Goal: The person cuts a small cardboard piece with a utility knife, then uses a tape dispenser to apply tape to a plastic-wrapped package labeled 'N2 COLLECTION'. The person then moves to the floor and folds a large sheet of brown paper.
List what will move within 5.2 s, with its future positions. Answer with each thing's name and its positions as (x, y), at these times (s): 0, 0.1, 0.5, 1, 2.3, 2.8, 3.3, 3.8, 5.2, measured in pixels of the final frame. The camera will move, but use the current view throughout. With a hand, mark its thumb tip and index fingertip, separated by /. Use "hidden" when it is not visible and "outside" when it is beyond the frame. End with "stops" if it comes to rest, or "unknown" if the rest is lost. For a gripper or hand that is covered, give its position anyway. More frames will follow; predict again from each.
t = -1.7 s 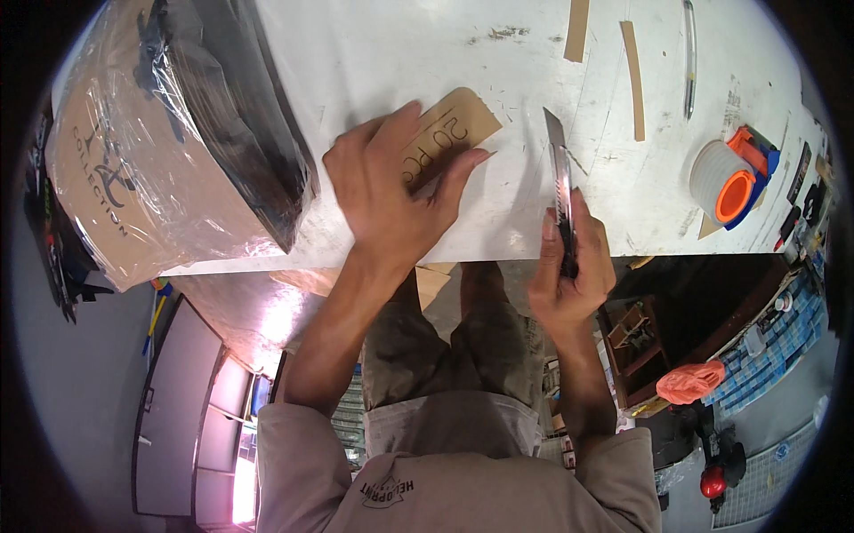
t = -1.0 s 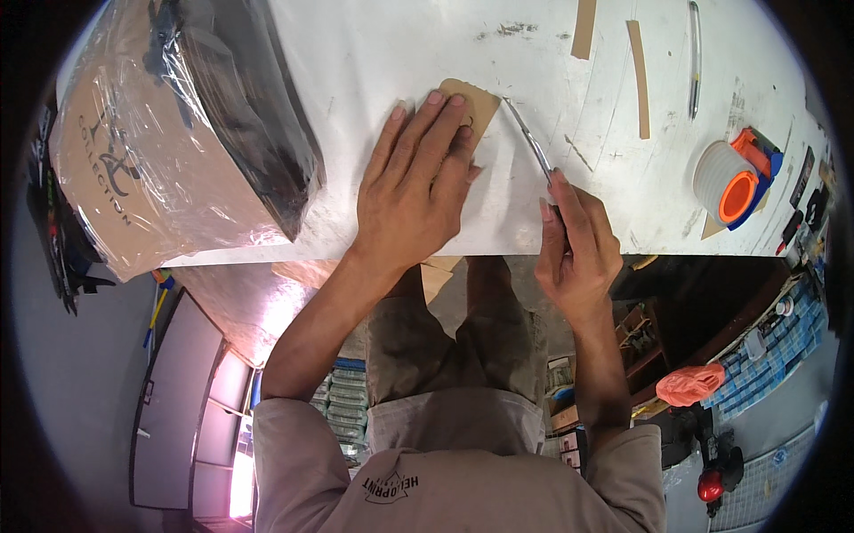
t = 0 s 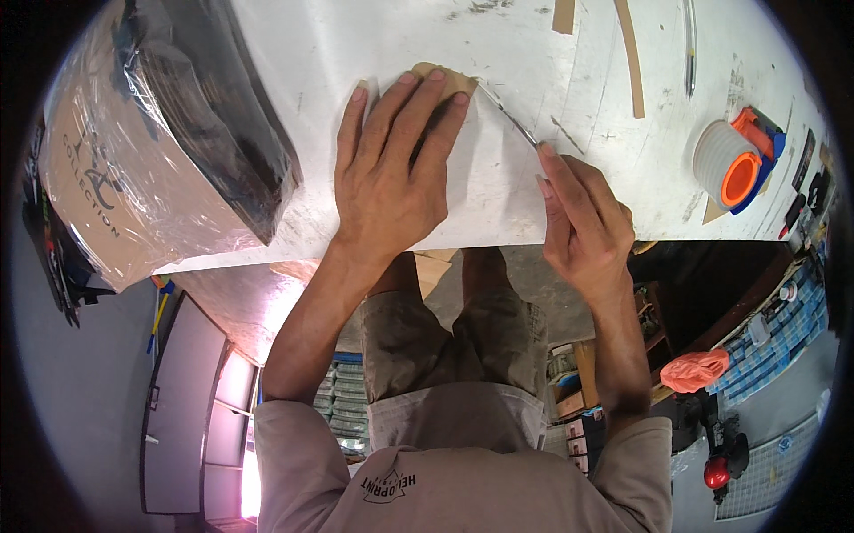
small cardboard label marked 20 PCS: (435, 117) (432, 116) (431, 115) (430, 120) (430, 123) (428, 125) (432, 129) (439, 139) (427, 132)
utility knife: (538, 148) (537, 146) (542, 142) (539, 157) (528, 152) (527, 173) (518, 156) (519, 172) (530, 163)
left hand: (429, 141)/(460, 102) (429, 141)/(460, 99) (428, 141)/(460, 100) (433, 144)/(463, 99) (444, 145)/(464, 96) (449, 141)/(466, 98) (452, 141)/(467, 98) (461, 146)/(470, 107) (439, 144)/(464, 103)
right hand: (553, 186)/(541, 148) (556, 186)/(543, 144) (563, 179)/(546, 141) (553, 195)/(548, 154) (540, 189)/(535, 152) (536, 207)/(534, 166) (526, 193)/(528, 150) (524, 210)/(526, 168) (536, 199)/(541, 159)

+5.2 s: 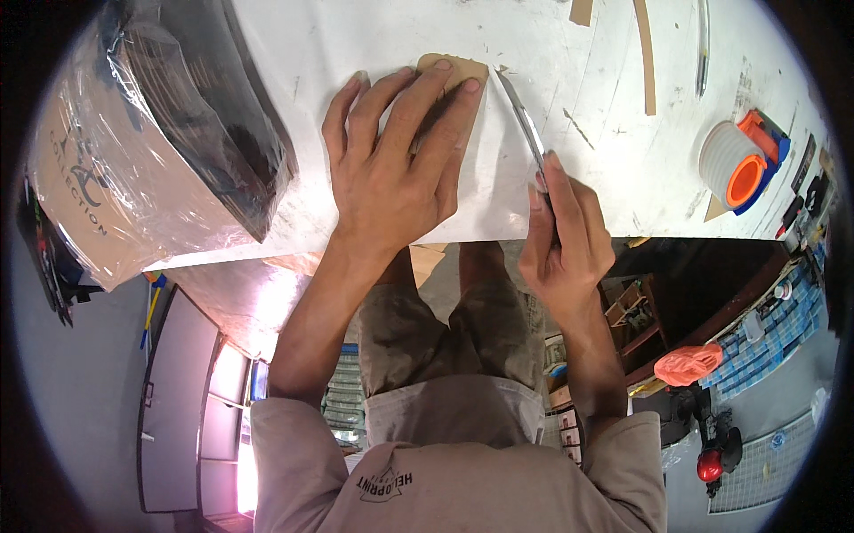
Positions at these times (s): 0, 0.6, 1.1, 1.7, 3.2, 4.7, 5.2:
small cardboard label marked 20 PCS: (432, 120) (429, 116) (432, 115) (430, 116) (431, 119) (442, 133) (453, 126)
utility knife: (539, 156) (539, 144) (543, 154) (528, 152) (548, 180) (571, 176) (582, 176)
left hand: (444, 133)/(472, 91) (449, 128)/(473, 89) (450, 127)/(470, 92) (459, 126)/(474, 90) (445, 129)/(465, 94) (433, 142)/(456, 94) (459, 168)/(455, 119)
right hand: (543, 192)/(552, 152) (550, 183)/(545, 144) (545, 193)/(551, 151) (532, 192)/(535, 152) (549, 212)/(557, 176) (573, 209)/(583, 173) (579, 210)/(592, 175)

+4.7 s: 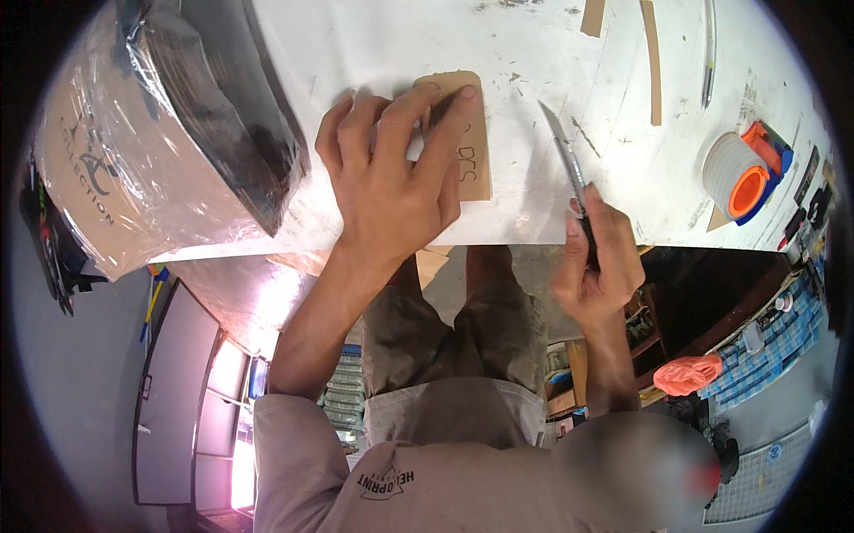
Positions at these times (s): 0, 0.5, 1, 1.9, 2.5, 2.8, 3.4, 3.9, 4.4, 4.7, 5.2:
small cardboard label marked 20 PCS: (454, 137) (465, 131) (449, 133) (439, 136) stops
utility knife: (578, 184) (588, 184) (604, 192) (559, 193) (566, 186) (571, 183) (575, 199) (562, 190) (562, 200) (557, 196) (553, 198)
left hand: (444, 146)/(468, 100) (468, 172)/(467, 125) (483, 197)/(472, 142) (493, 199)/(497, 145) unknown
right hand: (578, 216)/(589, 181) (584, 217)/(598, 183) (584, 226)/(600, 184) (568, 232)/(567, 195) (583, 225)/(573, 187) (591, 217)/(577, 182) (586, 234)/(583, 198) (575, 229)/(569, 190) (571, 234)/(569, 199) (567, 231)/(563, 195) (562, 231)/(559, 196)

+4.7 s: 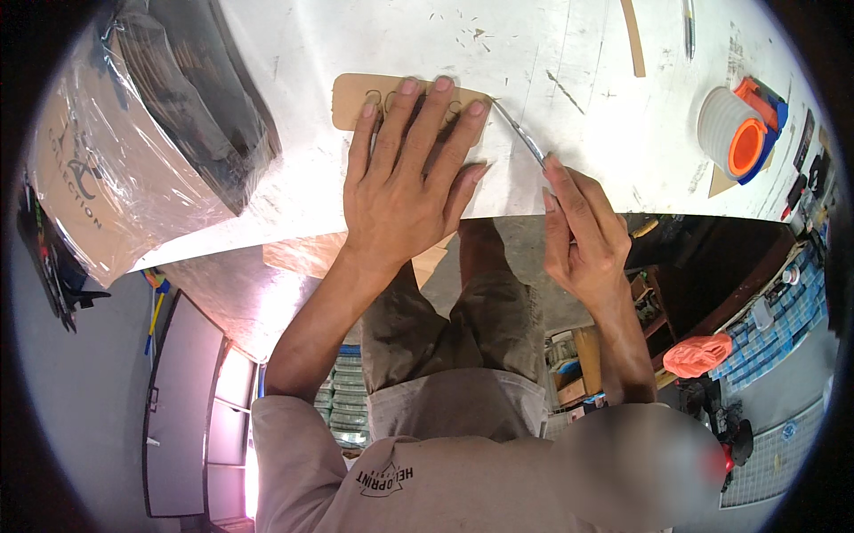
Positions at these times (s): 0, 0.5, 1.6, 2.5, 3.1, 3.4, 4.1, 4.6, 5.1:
small cardboard label marked 20 PCS: (408, 109) (407, 108) (409, 123) (409, 123) (411, 121) (411, 128) (399, 109) stops
utility knife: (542, 163) (538, 164) (525, 176) (521, 172) (521, 172) (529, 186) (545, 160) (541, 158) (555, 181)
right hand: (557, 201)/(548, 159) (552, 200)/(544, 160) (533, 213)/(535, 168) (524, 208)/(532, 161) (523, 210)/(531, 163) (530, 221)/(539, 181) (556, 196)/(549, 154) (563, 199)/(548, 153) (566, 215)/(562, 174)

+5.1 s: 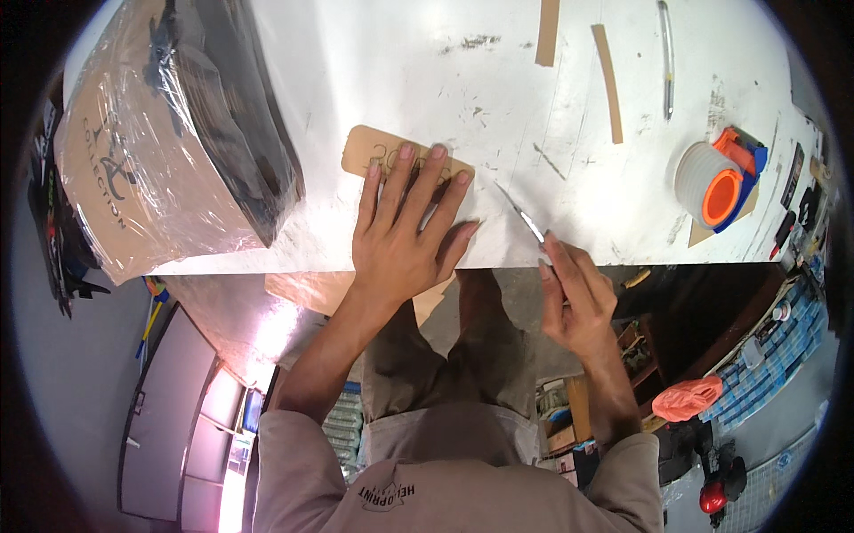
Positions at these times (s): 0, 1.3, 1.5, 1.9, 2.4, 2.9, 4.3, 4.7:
small cardboard label marked 20 PCS: (407, 163) (412, 147) (414, 147) (414, 147) (414, 149) (414, 153) (418, 168) (417, 168)
utility knife: (540, 237) (526, 216) (526, 216) (526, 217) (544, 232) (525, 222) (516, 225) (518, 223)
right hand: (549, 267)/(546, 232) (537, 242)/(530, 207) (537, 243)/(530, 208) (536, 242)/(528, 209) (549, 256)/(547, 224) (531, 245)/(529, 210) (522, 250)/(522, 212) (523, 247)/(521, 210)

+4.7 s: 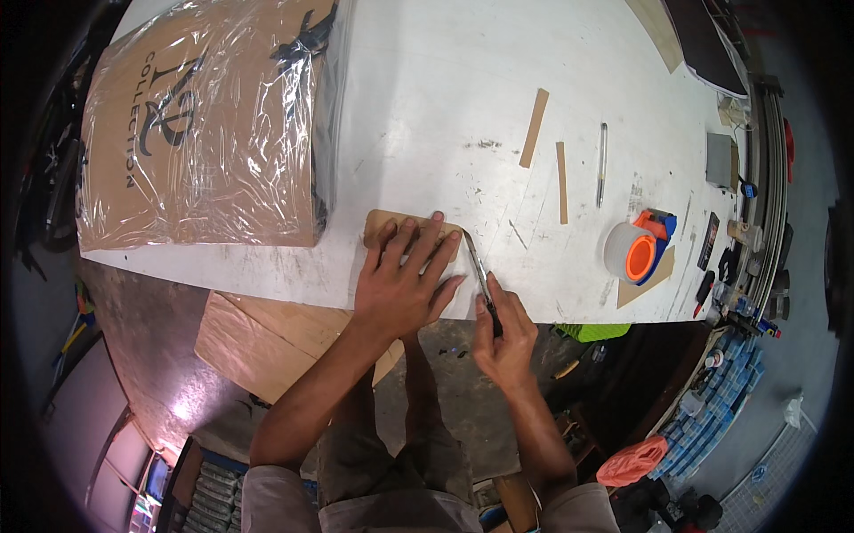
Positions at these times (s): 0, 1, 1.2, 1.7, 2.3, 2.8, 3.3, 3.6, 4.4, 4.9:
small cardboard label marked 20 PCS: (412, 233) (411, 237) (411, 237) (411, 237) (411, 244) (412, 246) (411, 245) (410, 243) (376, 319) (362, 352)
utility knife: (486, 285) (486, 285) (485, 284) (490, 282) (489, 285) (482, 285) (492, 301) (512, 310) (537, 264) (537, 264)
left hand: (455, 277)/(454, 235) (452, 276)/(452, 236) (453, 277)/(452, 236) (453, 277)/(453, 236) (453, 276)/(449, 238) (453, 276)/(451, 236) (452, 275)/(450, 237) (442, 270)/(443, 233) (419, 334)/(411, 316) (351, 342)/(348, 337)
right hand: (488, 306)/(490, 274) (489, 307)/(492, 272) (490, 306)/(492, 272) (494, 305)/(494, 270) (488, 309)/(495, 275) (484, 306)/(488, 273) (491, 324)/(498, 293) (510, 331)/(518, 303) (525, 332)/(541, 304) (506, 405)/(508, 394)

